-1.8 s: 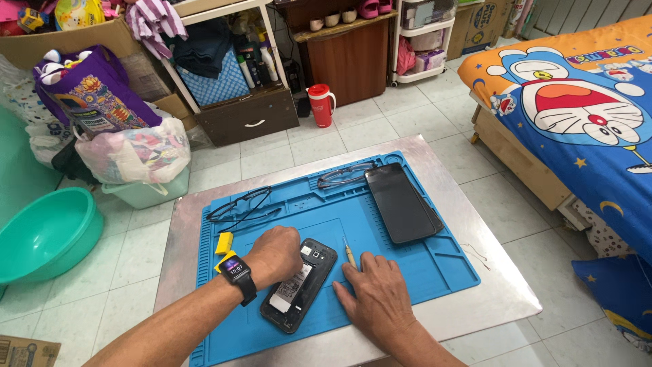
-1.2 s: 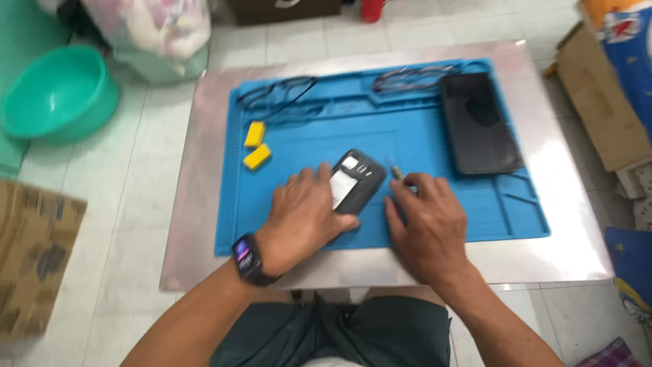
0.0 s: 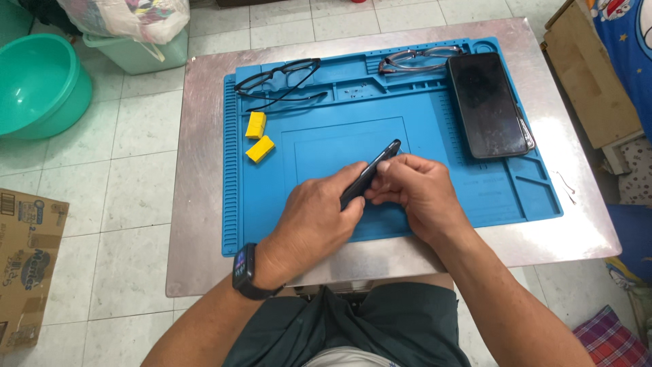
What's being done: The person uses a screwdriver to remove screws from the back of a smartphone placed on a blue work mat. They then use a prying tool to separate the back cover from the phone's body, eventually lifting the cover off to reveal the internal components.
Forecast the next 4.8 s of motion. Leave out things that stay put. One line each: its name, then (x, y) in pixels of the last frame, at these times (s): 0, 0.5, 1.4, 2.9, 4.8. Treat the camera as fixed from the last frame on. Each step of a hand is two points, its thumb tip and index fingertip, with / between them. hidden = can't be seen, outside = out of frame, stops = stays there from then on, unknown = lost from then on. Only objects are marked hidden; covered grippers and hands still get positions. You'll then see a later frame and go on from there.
black smartphone with exposed battery: (371, 173) (349, 181) (349, 185) (344, 206) (352, 185)
left hand: (361, 198)/(369, 163) (346, 191)/(355, 156) (344, 191)/(354, 156) (342, 204)/(365, 189) (354, 186)/(349, 197)
right hand: (380, 168)/(381, 175) (370, 171)/(372, 169) (381, 154)/(392, 132) (374, 180)/(362, 170) unknown

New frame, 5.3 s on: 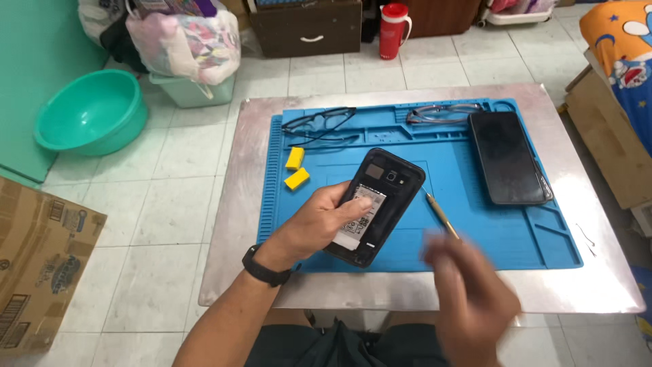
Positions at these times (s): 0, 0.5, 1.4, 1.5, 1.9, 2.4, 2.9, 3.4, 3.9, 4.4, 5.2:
black smartphone with exposed battery: (374, 207) (381, 221) (388, 233) (388, 234) (390, 231) (392, 234) (389, 237) (391, 245) (392, 244) (395, 244) (387, 246)
black plastic inner back cover: (395, 186) (398, 198) (404, 210) (404, 210) (408, 208) (411, 213) (408, 216) (407, 221) (409, 220) (412, 220) (403, 222)
left hand: (370, 200)/(380, 202) (367, 205)/(379, 188) (366, 203)/(382, 211) (366, 202)/(380, 214) (365, 204)/(380, 203) (364, 212)/(371, 223) (361, 214)/(364, 230) (360, 221)/(348, 235) (362, 222)/(358, 244) (371, 219)/(362, 236) (358, 216)/(354, 236)
right hand: (429, 276)/(432, 253) (399, 223)/(386, 195) (416, 218)/(369, 211) (417, 218)/(369, 212) (420, 216)/(370, 209) (428, 219)/(375, 205) (425, 226)/(371, 211) (412, 233)/(365, 224) (416, 236)/(365, 224) (429, 235)/(371, 219) (414, 243)/(362, 228)

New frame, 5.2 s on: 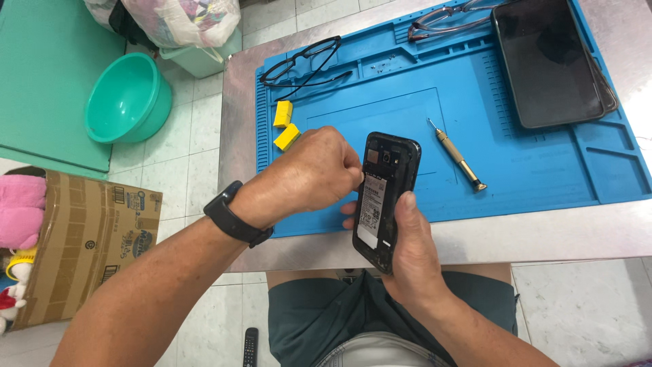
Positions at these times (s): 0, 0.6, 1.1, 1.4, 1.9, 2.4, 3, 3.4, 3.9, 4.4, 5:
black smartphone with exposed battery: (385, 201) (385, 201) (384, 202) (384, 202) (388, 202) (383, 198) (367, 184) (362, 173) (370, 167) (371, 150) (363, 146)
black plastic inner back cover: (401, 171) (402, 172) (400, 171) (400, 173) (408, 174) (402, 170) (387, 158) (379, 145) (389, 141) (393, 126) (384, 122)
left hand: (348, 171)/(344, 195) (353, 175)/(343, 196) (350, 180)/(349, 202) (349, 182)/(344, 202) (349, 183)/(358, 201) (351, 180)/(339, 191) (324, 173)/(327, 191) (327, 169)/(326, 135) (344, 156)/(347, 117) (353, 128)/(365, 109) (339, 111)/(363, 93)
right hand: (410, 195)/(361, 183) (409, 189)/(358, 185) (408, 189)/(359, 183) (411, 189)/(357, 184) (423, 197)/(366, 177) (413, 191)/(367, 181) (395, 180)/(381, 160) (389, 165)/(385, 138) (400, 176)/(407, 132) (399, 169)/(405, 133) (381, 189)/(397, 137)

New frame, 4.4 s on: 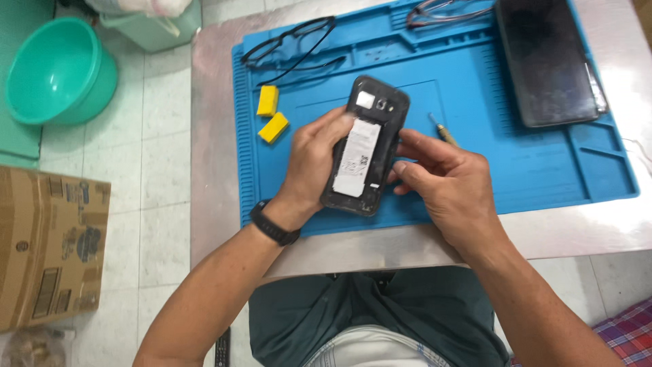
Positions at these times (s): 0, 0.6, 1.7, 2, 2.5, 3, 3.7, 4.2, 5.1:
black smartphone with exposed battery: (365, 146) (359, 143) (356, 144) (379, 119) (360, 129) (364, 113) (366, 124) (369, 146) (378, 146)
black plastic inner back cover: (389, 120) (385, 116) (370, 115) (385, 103) (369, 103) (382, 89) (460, 93) (455, 114) (513, 107)
left hand: (348, 121)/(359, 100) (337, 103)/(361, 83) (356, 125)/(360, 85) (379, 130)/(373, 85) (364, 99)/(360, 64) (359, 83)/(363, 42) (342, 87)/(353, 50) (358, 112)/(363, 74) (361, 114)/(367, 73)
right hand: (397, 167)/(403, 128) (379, 189)/(395, 133) (366, 183)/(357, 111) (362, 174)/(352, 121) (368, 164)/(364, 103) (373, 137)/(378, 104) (430, 115)/(414, 99) (434, 135)/(412, 129) (526, 114)/(484, 115)

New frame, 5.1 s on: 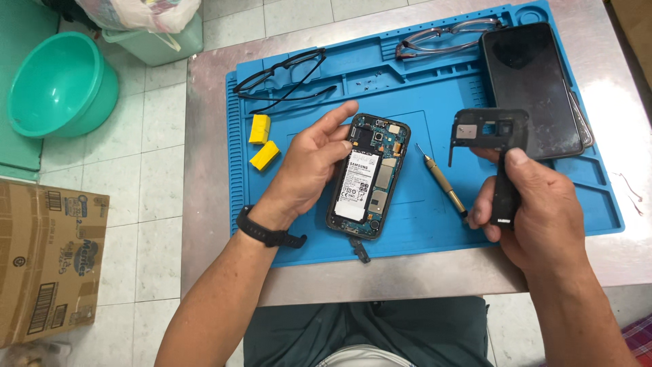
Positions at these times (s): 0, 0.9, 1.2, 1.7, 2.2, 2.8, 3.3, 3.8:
black smartphone with exposed battery: (368, 176) (369, 177) (365, 180) (360, 185) (360, 185) (369, 177) (325, 170) (303, 153)
black plastic inner back cover: (499, 143) (497, 150) (497, 151) (497, 142) (527, 127) (465, 149) (543, 147) hidden
left hand: (351, 145)/(357, 104) (352, 147)/(353, 100) (346, 147)/(353, 110) (333, 136)/(352, 133) (246, 180)/(251, 166) (392, 210)/(363, 157) (307, 154)/(332, 159) (293, 176)/(285, 116)
right hand: (511, 151)/(472, 148) (511, 159)/(469, 160) (509, 160)/(468, 166) (510, 158)/(477, 158) (537, 157)/(515, 146) (485, 159)/(484, 145) (548, 172)/(537, 167) (637, 202)/(604, 181)

